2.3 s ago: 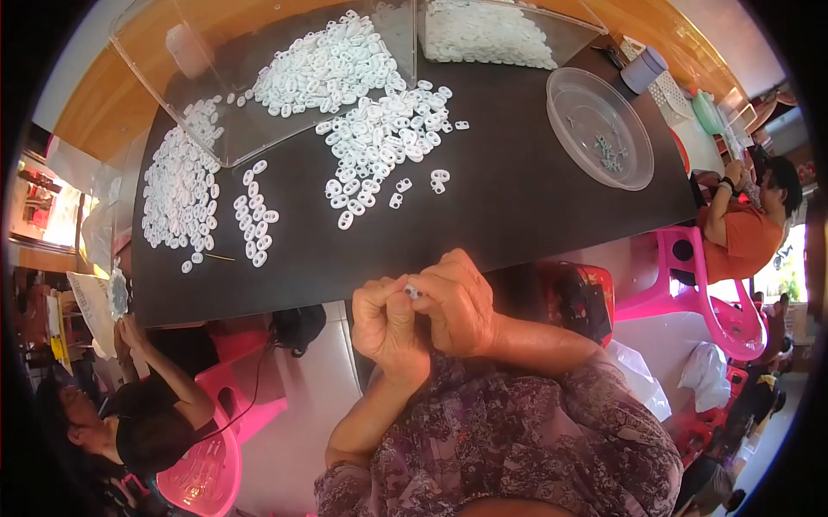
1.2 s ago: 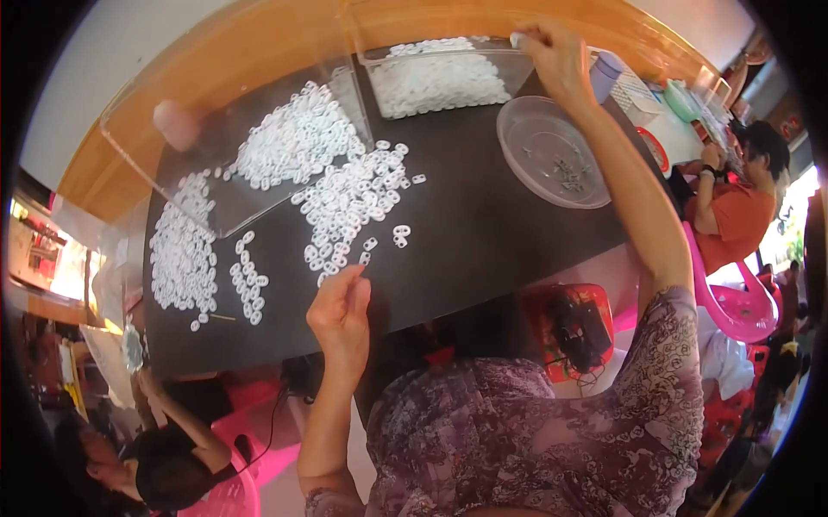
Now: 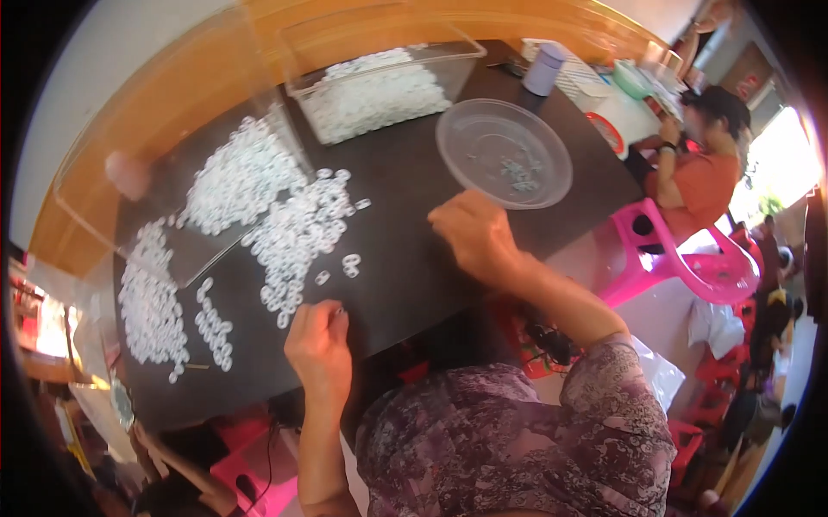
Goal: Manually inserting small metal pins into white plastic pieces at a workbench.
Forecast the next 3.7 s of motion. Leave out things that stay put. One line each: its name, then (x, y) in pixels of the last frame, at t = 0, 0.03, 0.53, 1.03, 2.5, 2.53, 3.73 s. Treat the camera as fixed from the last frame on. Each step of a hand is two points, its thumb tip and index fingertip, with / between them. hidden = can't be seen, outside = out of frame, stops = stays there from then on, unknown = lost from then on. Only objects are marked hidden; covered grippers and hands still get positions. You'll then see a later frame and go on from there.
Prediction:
small white two-hole plastic insert: (338, 310) (339, 315) (362, 314) (361, 315) hidden hidden (339, 337)
small metal pin: hidden hidden hidden hidden (365, 311) (362, 314) (344, 334)
left hand: (339, 316)/(335, 309) (342, 319)/(338, 312) (363, 316)/(357, 316) (366, 316)/(359, 316) (351, 326)/(351, 323) (350, 327)/(351, 323) (341, 339)/(343, 334)
right hand: (449, 225)/(440, 222) (462, 211)/(452, 207) (480, 154)/(479, 154) (478, 156)/(477, 158) (375, 305)/(372, 299) (373, 307)/(370, 302) (353, 328)/(354, 329)

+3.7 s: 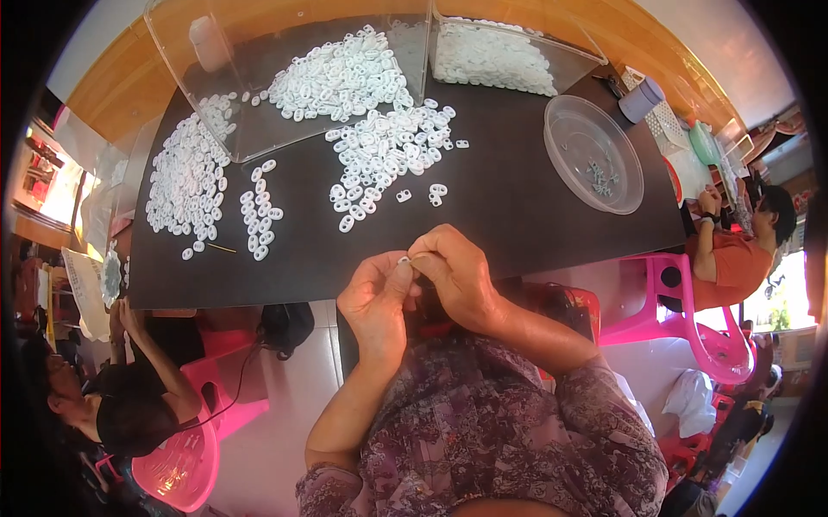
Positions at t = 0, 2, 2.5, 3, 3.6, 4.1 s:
white oval two-hole plastic shell: (439, 189) (431, 214) (416, 238) (412, 240) (408, 248) (406, 252)
left hand: (406, 262)/(407, 258) (393, 250)/(395, 241) (399, 256)/(399, 246) unknown
right hand: (422, 256)/(422, 256) (441, 210)/(434, 202) (429, 240)/(418, 226) (425, 242)/(416, 231) (420, 254)/(413, 242) (422, 253)/(413, 244)

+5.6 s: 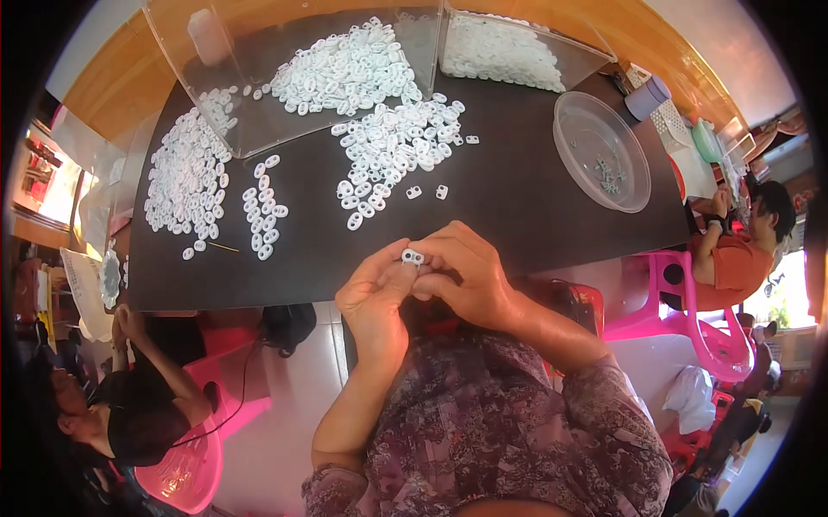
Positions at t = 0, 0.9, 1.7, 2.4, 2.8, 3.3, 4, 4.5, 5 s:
small white two-hole plastic insert: (410, 264) (424, 269) (423, 276) (423, 280) (420, 283) (417, 289) (431, 253) hidden hidden
white oval two-hole plastic shell: (413, 257) (427, 263) (422, 270) (422, 272) (419, 276) (417, 284) (433, 251) hidden hidden
left hand: (408, 261)/(405, 242) (422, 270)/(419, 246) (416, 276)/(413, 255) (412, 279)/(411, 260) (410, 280)/(410, 258) (409, 292)/(411, 270) (411, 267)/(414, 243) (430, 210)/(442, 198) (445, 203)/(447, 191)
right hand: (423, 276)/(419, 250) (430, 276)/(435, 259) (424, 284)/(430, 255) (424, 287)/(431, 254) (423, 286)/(427, 263) (420, 288)/(423, 271) (443, 258)/(442, 244) (542, 6)/outside (532, 124)/(531, 119)

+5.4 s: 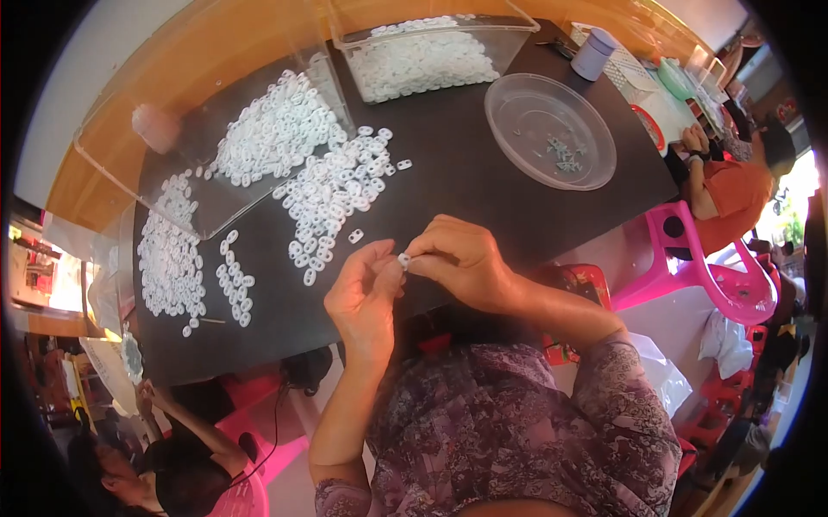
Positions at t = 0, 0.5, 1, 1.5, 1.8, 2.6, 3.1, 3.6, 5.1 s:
small white two-hole plastic insert: (404, 261) (410, 278) (410, 281) (411, 284) (403, 282) (385, 314) (378, 313) (369, 313) (354, 302)
small metal pin: hidden hidden hidden hidden hidden (400, 305) (390, 304) (380, 304) (367, 296)
left hand: (396, 263)/(389, 246) (404, 281)/(401, 266) (407, 280)/(405, 279) (408, 283)/(408, 280) (405, 279)/(405, 278) (395, 309)/(397, 306) (388, 311)/(387, 308) (377, 311)/(378, 306) (355, 300)/(356, 292)
right hand: (414, 264)/(413, 256) (448, 286)/(430, 268) (518, 130)/(514, 129) (518, 135)/(517, 134) (490, 180)/(491, 174) (409, 308)/(407, 300) (398, 305)/(395, 298) (388, 306)/(386, 298) outside

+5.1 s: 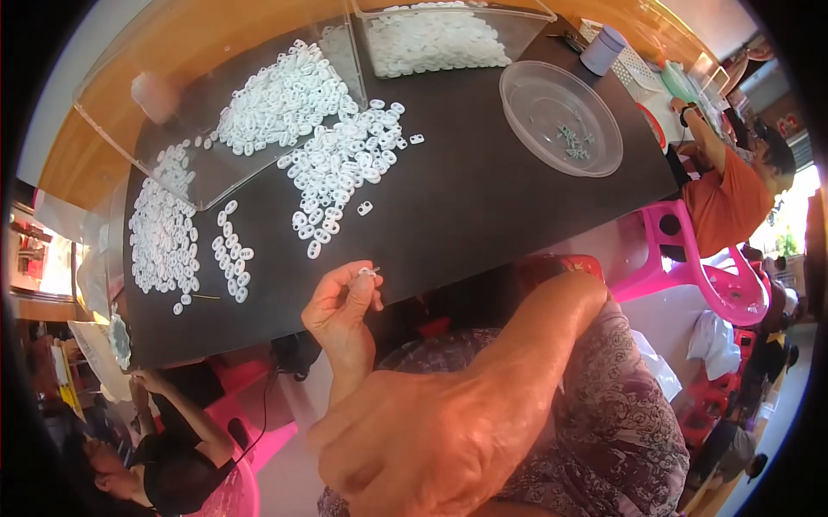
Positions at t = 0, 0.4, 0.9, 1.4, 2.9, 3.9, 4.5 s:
white oval two-hole plastic shell: hidden hidden hidden (402, 170) (382, 254) (375, 269) (376, 262)
right hand: outside outside (407, 158)/(409, 155) (409, 165)/(407, 161) (392, 250)/(384, 242) (386, 265)/(378, 261) (390, 257)/(385, 250)

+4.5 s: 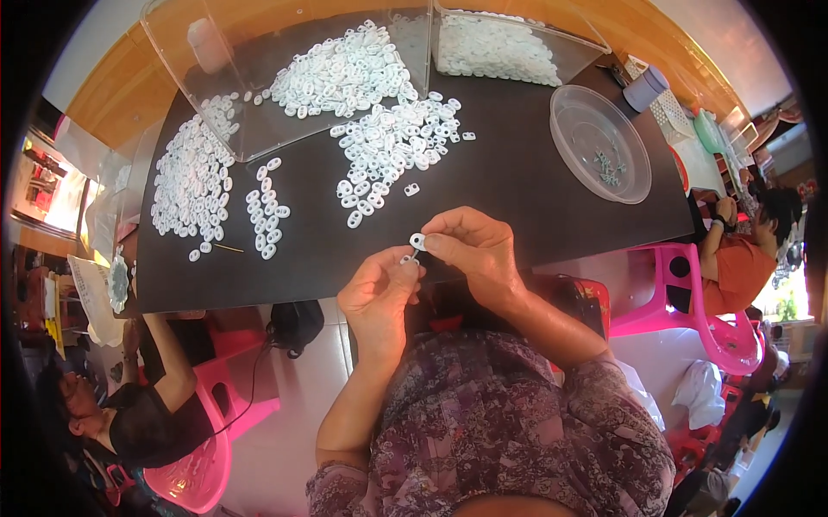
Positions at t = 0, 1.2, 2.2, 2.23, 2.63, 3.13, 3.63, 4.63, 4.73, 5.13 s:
small white two-hole plastic insert: (409, 261) (408, 260) (425, 262) (427, 264) (446, 271) (467, 256) (457, 249) (423, 300) (419, 304) (400, 302)
white oval two-hole plastic shell: (418, 242) (413, 252) (424, 254) (426, 255) (444, 262) (465, 248) (455, 241) (422, 292) (417, 296) (399, 296)
left hand: (411, 261)/(411, 251) (415, 264)/(407, 241) (416, 261)/(416, 241) (416, 262)/(416, 242) (437, 268)/(435, 245) (455, 252)/(453, 236) (451, 247)/(445, 228) (412, 302)/(414, 278) (408, 307)/(410, 283) (387, 310)/(392, 283)
right hand: (433, 239)/(429, 232) (427, 249)/(424, 245) (432, 266)/(431, 245) (433, 267)/(433, 245) (448, 275)/(456, 251) (463, 264)/(482, 232) (453, 258)/(470, 227) (417, 303)/(431, 277) (413, 308)/(427, 283) (402, 302)/(406, 281)

